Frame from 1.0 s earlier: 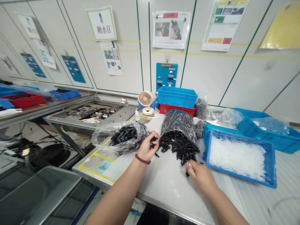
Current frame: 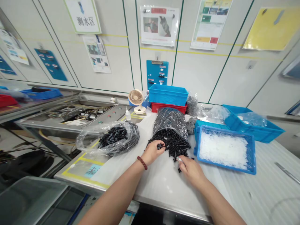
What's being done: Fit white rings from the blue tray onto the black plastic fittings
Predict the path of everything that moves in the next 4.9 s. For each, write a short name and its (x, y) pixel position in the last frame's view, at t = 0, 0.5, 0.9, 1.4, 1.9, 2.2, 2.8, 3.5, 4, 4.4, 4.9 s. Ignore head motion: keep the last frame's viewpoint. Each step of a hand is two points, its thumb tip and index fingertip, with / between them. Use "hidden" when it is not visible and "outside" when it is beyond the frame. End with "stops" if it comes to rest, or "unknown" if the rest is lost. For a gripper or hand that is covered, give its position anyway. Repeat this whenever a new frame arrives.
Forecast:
handful of black plastic fittings: (160, 146) (163, 148) (167, 154) (171, 158) (169, 156) (169, 155) (170, 156) (170, 156) (169, 155) (167, 152) (165, 150)
left hand: (163, 148)/(165, 147) (171, 149)/(170, 150) (177, 156)/(178, 157) (177, 160)/(180, 159) (176, 158)/(178, 158) (175, 158)/(177, 158) (176, 159)/(177, 159) (175, 157)/(178, 156) (177, 156)/(178, 155) (175, 154)/(175, 154) (174, 151)/(172, 152)

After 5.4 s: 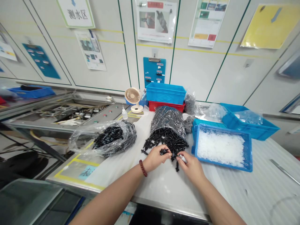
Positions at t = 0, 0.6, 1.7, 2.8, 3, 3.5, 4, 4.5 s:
small white and silver hand tool: (183, 158) (182, 159) (182, 158) (181, 158) (182, 158) (183, 158) (181, 159) (177, 161)
left hand: (171, 153)/(170, 154) (172, 153)/(170, 155) (161, 157)/(166, 155) (173, 154)/(172, 154) (174, 156)/(172, 155) (174, 156)/(174, 153) (172, 152)/(171, 150) (172, 159)/(173, 158)
right hand: (178, 157)/(177, 156) (177, 157)/(176, 157) (178, 158)/(177, 158) (177, 157)/(177, 161) (177, 157)/(177, 158) (177, 157)/(177, 159) (177, 158)/(177, 161) (176, 162)/(177, 164)

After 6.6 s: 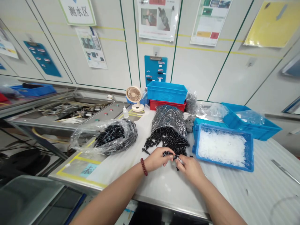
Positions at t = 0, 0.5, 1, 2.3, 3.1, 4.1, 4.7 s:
handful of black plastic fittings: (167, 153) (164, 150) (164, 149) (163, 147) (164, 150) (160, 152) (158, 150)
left hand: (173, 157)/(175, 156) (171, 150)/(172, 151) (172, 150)/(171, 151) (171, 149)/(169, 148) (173, 149)/(170, 152) (167, 142)/(166, 147) (164, 146)/(163, 143)
right hand: (177, 160)/(179, 165) (178, 160)/(179, 164) (178, 160)/(179, 164) (179, 158)/(179, 162) (180, 157)/(180, 160) stops

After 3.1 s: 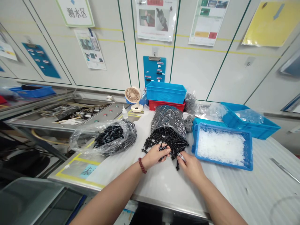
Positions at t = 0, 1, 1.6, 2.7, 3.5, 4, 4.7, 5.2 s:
small white and silver hand tool: (182, 157) (181, 158) (182, 157) (183, 158) (183, 154) (189, 147) (181, 151) (176, 158)
handful of black plastic fittings: (163, 151) (159, 152) (157, 151) (147, 144) hidden hidden hidden hidden
black plastic fitting: hidden hidden hidden hidden hidden hidden (166, 145) (167, 154)
left hand: (172, 149)/(169, 152) (166, 143)/(165, 147) (163, 146)/(162, 143) (152, 132)/(151, 137) (107, 125)/(108, 121) (179, 165)/(176, 160) (169, 145)/(170, 145) (169, 156)/(171, 156)
right hand: (179, 157)/(179, 160) (179, 157)/(179, 161) (180, 157)/(179, 158) (179, 156)/(178, 158) (179, 154)/(177, 153) (187, 149)/(183, 143) (182, 152)/(179, 154) (179, 160)/(177, 162)

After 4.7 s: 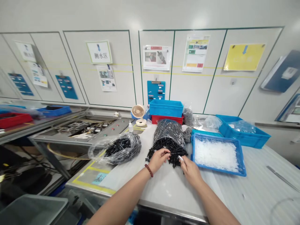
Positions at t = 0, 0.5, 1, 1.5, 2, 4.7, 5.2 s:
small white and silver hand tool: (181, 159) (177, 166) (176, 169) (176, 168) (175, 167) hidden hidden
black plastic fitting: (167, 154) (169, 163) (170, 166) (169, 164) (169, 164) hidden hidden
left hand: (170, 154)/(170, 154) (170, 164)/(172, 164) (172, 168)/(174, 167) (171, 165)/(174, 166) (171, 165)/(173, 165) unknown
right hand: (181, 160)/(179, 163) (180, 168)/(178, 171) (176, 170)/(177, 173) (177, 170)/(175, 172) (178, 170)/(175, 172) unknown

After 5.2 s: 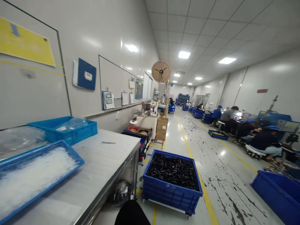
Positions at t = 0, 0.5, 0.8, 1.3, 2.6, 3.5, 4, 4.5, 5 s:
small white and silver hand tool: hidden (146, 180) (36, 216) outside outside outside outside outside outside

